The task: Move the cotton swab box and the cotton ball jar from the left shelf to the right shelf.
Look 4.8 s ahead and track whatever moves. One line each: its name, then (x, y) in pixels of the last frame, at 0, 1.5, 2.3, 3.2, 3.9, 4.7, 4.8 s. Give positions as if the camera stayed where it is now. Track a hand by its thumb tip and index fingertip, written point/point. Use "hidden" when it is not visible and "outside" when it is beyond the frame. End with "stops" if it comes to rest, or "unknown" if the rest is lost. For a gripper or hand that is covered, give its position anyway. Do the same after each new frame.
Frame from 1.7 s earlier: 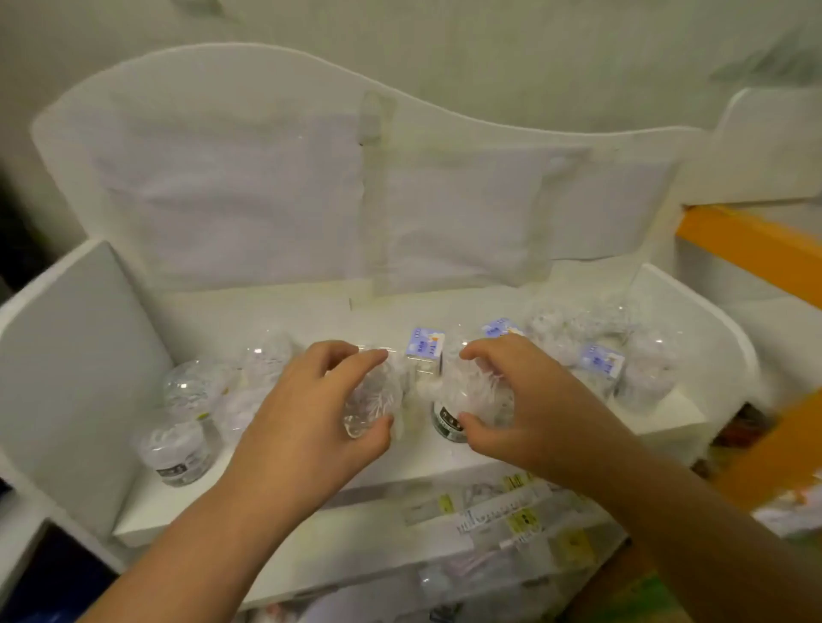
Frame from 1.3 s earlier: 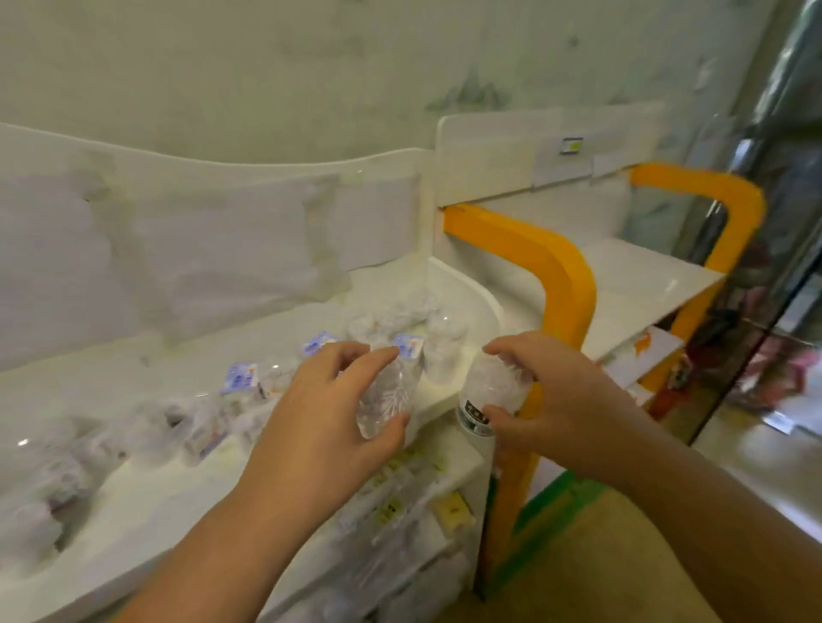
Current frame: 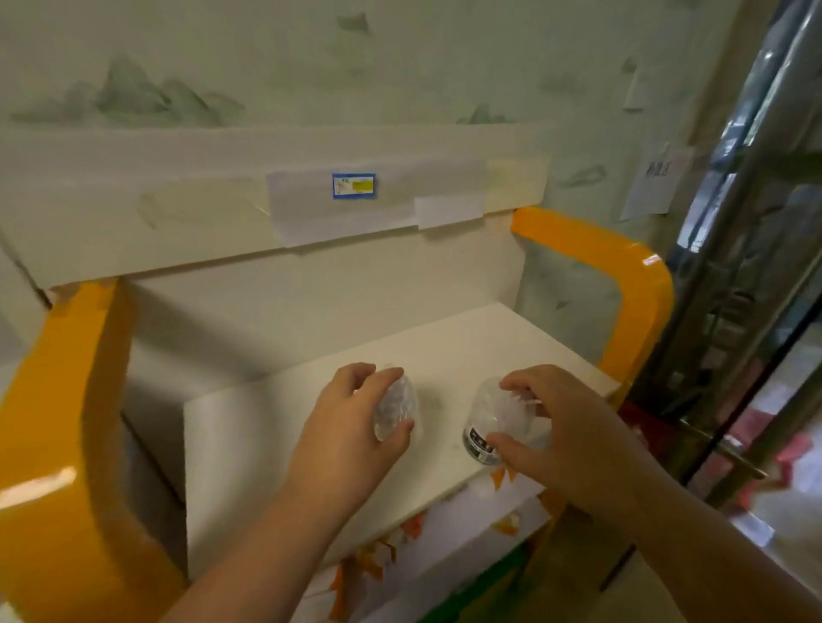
cotton swab jar with black label: (496, 421) (257, 373) stops
clear round jar of white picks: (393, 406) (368, 335) stops
left hand: (409, 424)/(400, 370) (254, 409)/(219, 377) (318, 405)/(286, 346) unknown
right hand: (488, 443)/(496, 385) (260, 374)/(249, 349) (396, 364)/(385, 330) unknown

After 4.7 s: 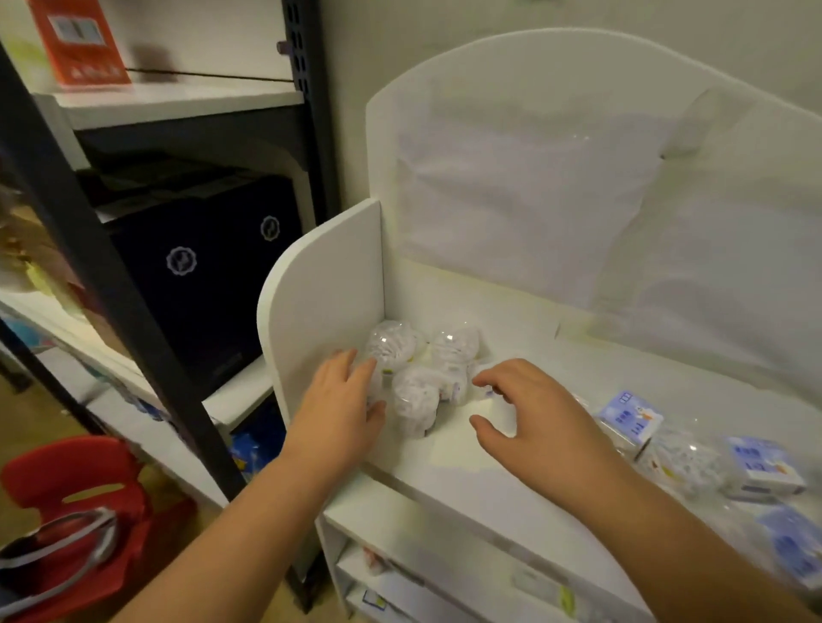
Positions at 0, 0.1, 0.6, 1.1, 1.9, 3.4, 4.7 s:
cotton swab jar with black label: (372, 383) (371, 380) (348, 399) (319, 376) outside hidden outside
clear round jar of white picks: (393, 346) (393, 346) (387, 347) (393, 318) outside hidden outside
left hand: (378, 401)/(370, 356) (373, 398)/(372, 359) (358, 412)/(354, 375) (331, 389)/(329, 344) outside unknown
right hand: (473, 420)/(469, 384) (457, 416)/(456, 383) (377, 361)/(387, 324) (367, 327)/(390, 275) unknown

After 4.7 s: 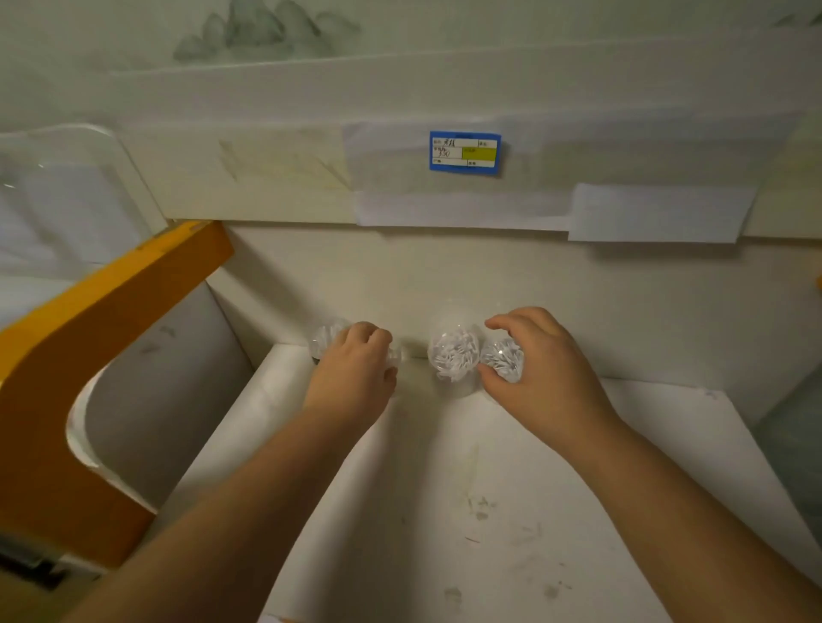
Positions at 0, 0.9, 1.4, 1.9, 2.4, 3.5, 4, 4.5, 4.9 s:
cotton swab jar with black label: (389, 356) (366, 360) stops
left hand: (388, 372)/(385, 346) (180, 500)/(173, 416) outside outside outside outside outside outside outside
right hand: (485, 368)/(487, 327) (296, 432)/(298, 386) outside outside outside outside outside outside outside

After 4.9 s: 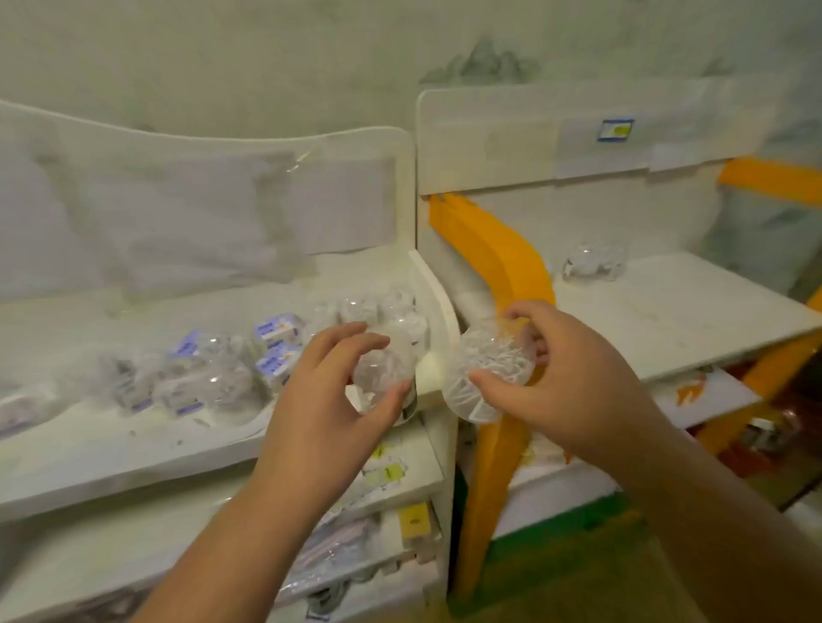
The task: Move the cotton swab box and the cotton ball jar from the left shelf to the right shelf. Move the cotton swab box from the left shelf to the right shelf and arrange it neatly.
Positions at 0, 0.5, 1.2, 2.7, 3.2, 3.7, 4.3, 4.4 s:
cotton swab jar with black label: (384, 382) (640, 344) (608, 291) hidden (576, 291) stops
clear round jar of white picks: (489, 369) (721, 358) (633, 281) (603, 274) stops
left hand: (407, 386)/(392, 341) (666, 356)/(652, 318) (622, 298)/(612, 276) (630, 277)/(608, 244) (515, 440)/(450, 401) (242, 570)/(157, 525) outside outside
right hand: (472, 377)/(496, 310) (729, 355)/(758, 300) (637, 282)/(639, 251) (628, 259)/(616, 237) (566, 351)/(542, 313) (340, 461)/(305, 417) (87, 394)/(67, 364) (77, 390)/(61, 362)

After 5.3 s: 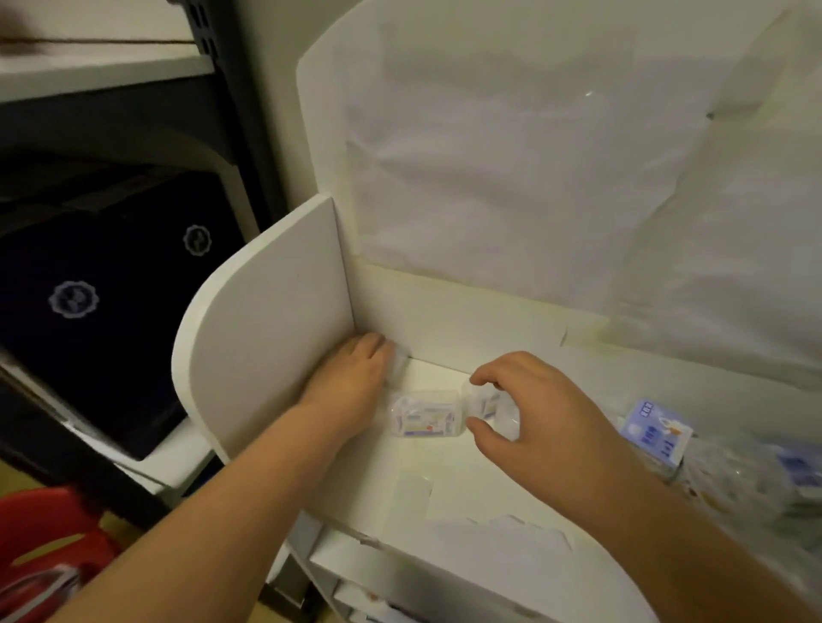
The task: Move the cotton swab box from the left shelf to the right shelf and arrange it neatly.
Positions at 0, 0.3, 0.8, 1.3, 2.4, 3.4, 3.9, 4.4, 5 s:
flat clear plastic swab box: (393, 361) (391, 371) (376, 392) (392, 381) hidden hidden outside outside outside
flat clear plastic swab box: (426, 415) (426, 415) (416, 413) (481, 403) hidden hidden hidden outside outside
left hand: (370, 390)/(388, 351) (377, 394)/(374, 367) (357, 409)/(356, 399) (379, 388)/(377, 348) unknown
right hand: (465, 419)/(468, 388) (449, 414)/(446, 377) (428, 411)/(420, 388) (483, 414)/(472, 372) unknown

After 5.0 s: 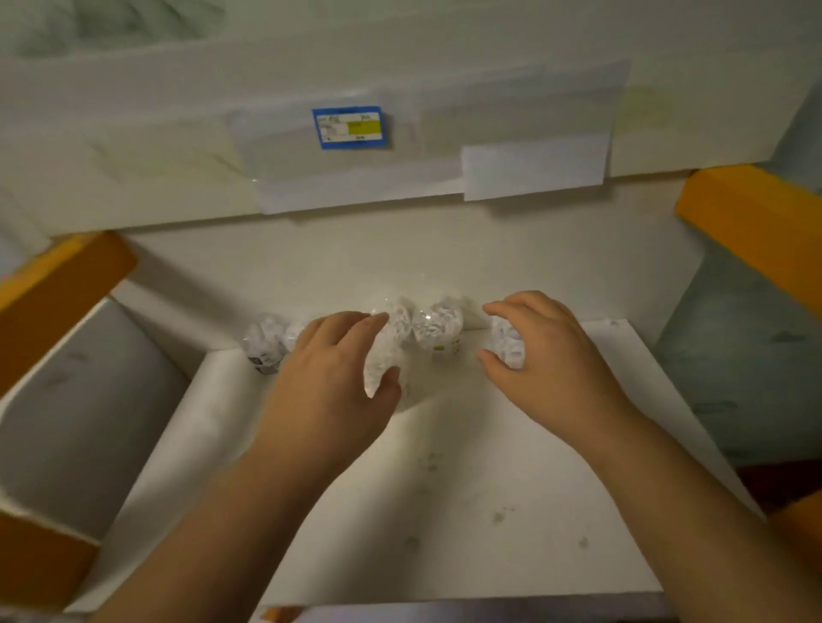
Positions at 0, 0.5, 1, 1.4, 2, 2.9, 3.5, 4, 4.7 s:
left hand: (390, 376)/(380, 320) outside outside outside outside outside outside outside outside
right hand: (483, 354)/(485, 314) (35, 548)/(38, 477) outside outside outside outside outside outside outside

